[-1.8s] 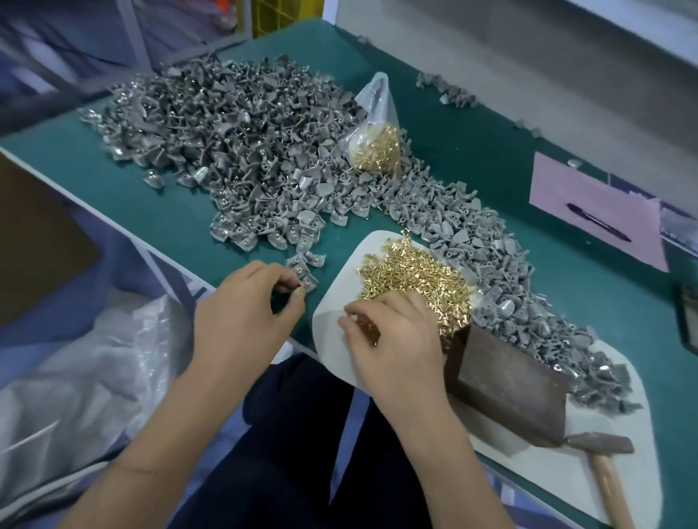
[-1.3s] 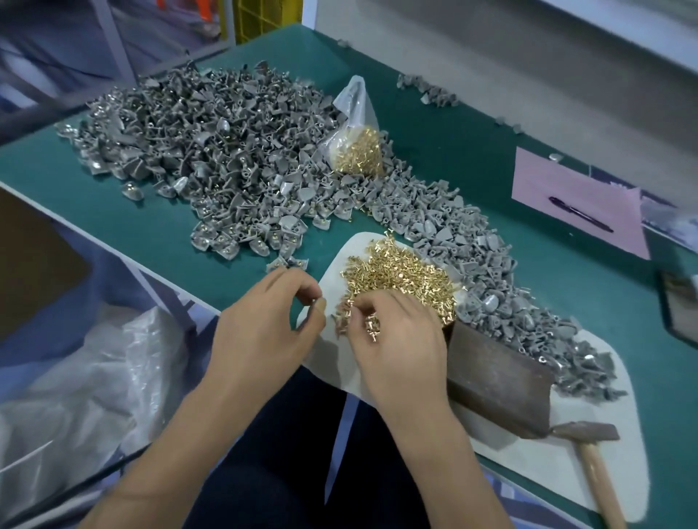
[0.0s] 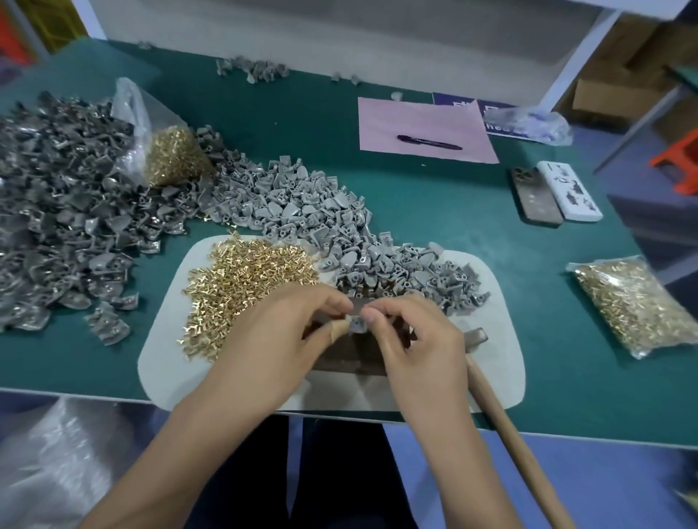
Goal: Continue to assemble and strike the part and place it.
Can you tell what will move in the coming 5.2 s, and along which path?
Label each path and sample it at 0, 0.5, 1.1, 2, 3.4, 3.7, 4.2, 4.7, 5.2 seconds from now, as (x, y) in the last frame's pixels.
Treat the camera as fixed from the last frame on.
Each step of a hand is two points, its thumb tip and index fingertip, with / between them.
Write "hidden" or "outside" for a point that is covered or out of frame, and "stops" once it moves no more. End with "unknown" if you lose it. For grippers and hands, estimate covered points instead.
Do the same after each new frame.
wooden-handled hammer: (478, 380) (478, 380) (478, 380) (478, 380) (400, 312) (409, 303) (415, 298) (388, 315) (455, 345)
left hand: (349, 324)/(352, 310) (352, 333)/(351, 324) (354, 336)/(349, 325) (351, 333)/(348, 322) (354, 332)/(349, 321) (355, 332)/(350, 320) (355, 331)/(349, 321) (353, 332)/(348, 320) (352, 332)/(354, 324)
right hand: (369, 311)/(365, 314) (359, 328)/(357, 327) (360, 333)/(350, 331) (360, 329)/(354, 337) (406, 327)/(403, 366) (414, 322)/(404, 336) (426, 320)/(413, 324) (400, 331)/(391, 327) (460, 360)/(468, 361)

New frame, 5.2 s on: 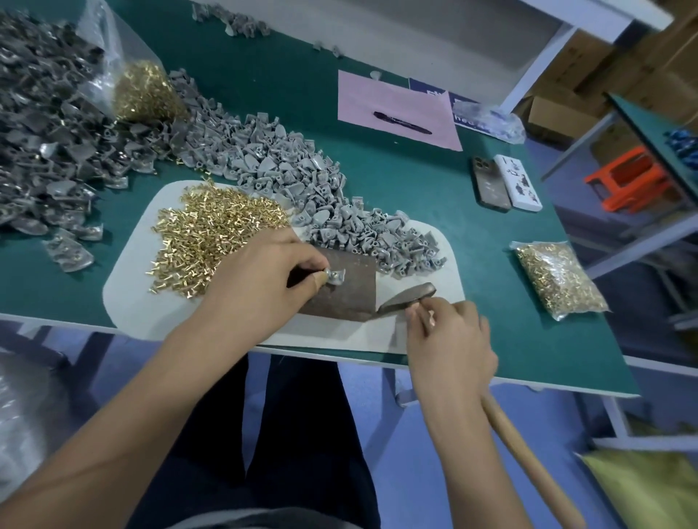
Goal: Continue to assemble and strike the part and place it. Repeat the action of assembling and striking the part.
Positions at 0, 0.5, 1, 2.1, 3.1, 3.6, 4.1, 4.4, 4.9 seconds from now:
wooden-handled hammer: (414, 299) (413, 314) stops
small grey plastic part: (336, 277) (271, 279) (107, 268) (81, 243) hidden hidden hidden hidden hidden
small grey plastic part: hidden hidden hidden hidden hidden hidden (338, 232) (334, 208) (315, 264)
left hand: (326, 274)/(328, 268) (268, 279)/(272, 276) (100, 278)/(97, 276) (142, 289)/(139, 284) (243, 264)/(254, 251) (337, 222)/(333, 214) (335, 234)/(344, 220) (324, 214)/(331, 206) (303, 258)/(304, 259)
right hand: (418, 310)/(424, 313) (286, 274)/(284, 274) (148, 257)/(146, 262) (156, 283)/(168, 281) (266, 243)/(256, 222) (353, 255)/(352, 240) (353, 250)/(350, 240) (348, 246)/(345, 240) (357, 264)/(355, 264)

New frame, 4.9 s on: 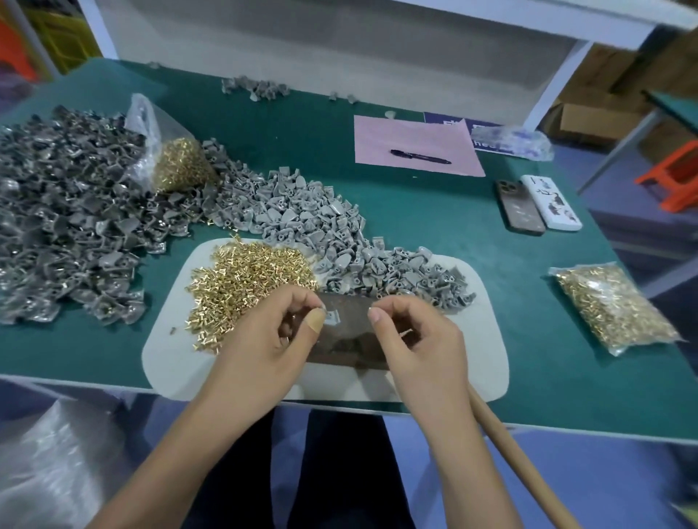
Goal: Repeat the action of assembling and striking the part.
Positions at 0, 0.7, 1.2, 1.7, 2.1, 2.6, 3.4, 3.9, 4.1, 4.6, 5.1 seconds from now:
wooden-handled hammer: (477, 401) (477, 401) (477, 401) (477, 401) (477, 401) (477, 401) (363, 312) (338, 299) (350, 292) (343, 314) (444, 349)
left hand: (319, 313)/(320, 312) (315, 331)/(316, 324) (319, 335)/(315, 327) (315, 329)/(317, 323) (313, 332)/(319, 321) (316, 328)/(317, 320) (322, 324)/(319, 318) (325, 326)/(324, 314) (326, 321)/(325, 309) (327, 321)/(327, 309) (328, 320)/(326, 315)
right hand: (375, 312)/(372, 314) (334, 321)/(333, 323) (335, 325)/(331, 327) (329, 324)/(326, 326) (329, 322)/(323, 323) (329, 323)/(327, 331) (386, 318)/(385, 327) (360, 310)/(359, 312) (376, 306)/(373, 311) (368, 323)/(371, 316) (457, 365)/(461, 355)

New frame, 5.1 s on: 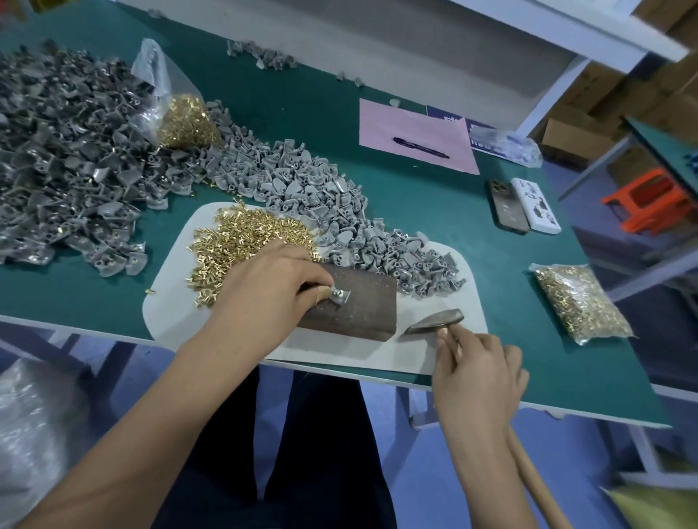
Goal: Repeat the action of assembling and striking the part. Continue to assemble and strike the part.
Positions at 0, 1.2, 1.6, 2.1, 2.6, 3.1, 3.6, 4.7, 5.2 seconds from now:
wooden-handled hammer: (438, 324) (474, 295) stops
small grey plastic part: (340, 296) (91, 292) (130, 256) hidden hidden hidden hidden hidden hidden
small grey plastic part: hidden hidden hidden hidden hidden hidden (346, 253) (349, 291) (344, 292)
left hand: (334, 288)/(332, 283) (82, 298)/(76, 302) (127, 263)/(115, 268) (242, 259)/(234, 269) (345, 260)/(338, 263) (354, 251)/(334, 241) (352, 248)/(344, 240) (339, 299)/(343, 280) (337, 294)/(340, 291)
right hand: (446, 341)/(450, 333) (135, 289)/(143, 291) (156, 268)/(166, 273) (303, 267)/(293, 254) (409, 264)/(399, 276) (411, 267)/(403, 279) (414, 269)/(407, 284) (366, 284)/(365, 282) (350, 290)/(352, 293)

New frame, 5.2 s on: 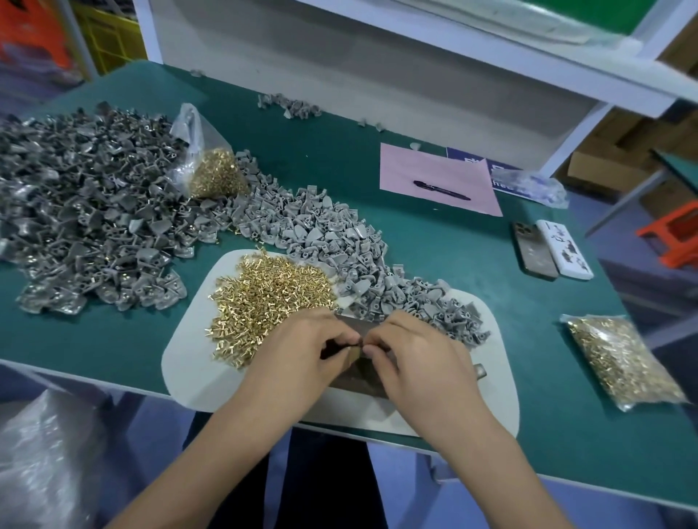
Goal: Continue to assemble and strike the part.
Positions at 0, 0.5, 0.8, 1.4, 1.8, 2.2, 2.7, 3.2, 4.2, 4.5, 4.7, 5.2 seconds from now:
wooden-handled hammer: (480, 372) (480, 372) (480, 372) (465, 399) (428, 355) (403, 332) (391, 346) (419, 325) (428, 323) (412, 339) (457, 353) (462, 373)
right hand: (368, 348)/(370, 351) (371, 362)/(373, 358) (371, 346)/(366, 349) (464, 407)/(476, 394) (439, 349)/(427, 365) (419, 330)/(413, 329) (399, 349)/(406, 354) (422, 336)/(416, 337) (434, 339)/(431, 343) (422, 357)/(422, 359) (470, 374)/(463, 368) (457, 376)/(468, 360)

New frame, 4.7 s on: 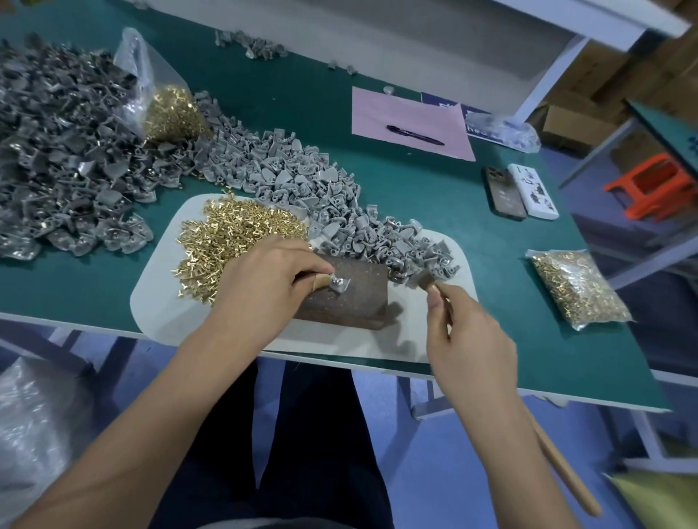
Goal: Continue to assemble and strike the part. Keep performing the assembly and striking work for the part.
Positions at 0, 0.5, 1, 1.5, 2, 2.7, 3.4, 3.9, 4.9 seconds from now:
wooden-handled hammer: (425, 281) (431, 301) (437, 318) stops
small grey plastic part: (339, 285) (347, 286) (265, 286) (127, 269) (103, 261) stops
left hand: (332, 276)/(333, 269) (328, 292)/(328, 288) (245, 295)/(247, 287) (101, 276)/(99, 273) (90, 271)/(81, 258) (181, 292)/(185, 287) (326, 236)/(332, 234) (332, 246)/(310, 246) (319, 239)/(327, 240)
right hand: (437, 296)/(431, 295) (426, 301)/(436, 287) (264, 287)/(260, 281) (191, 270)/(189, 262) (177, 275)/(190, 278) (268, 266)/(271, 269) (405, 279)/(401, 269) (376, 273)/(372, 263) (361, 283)/(364, 276)

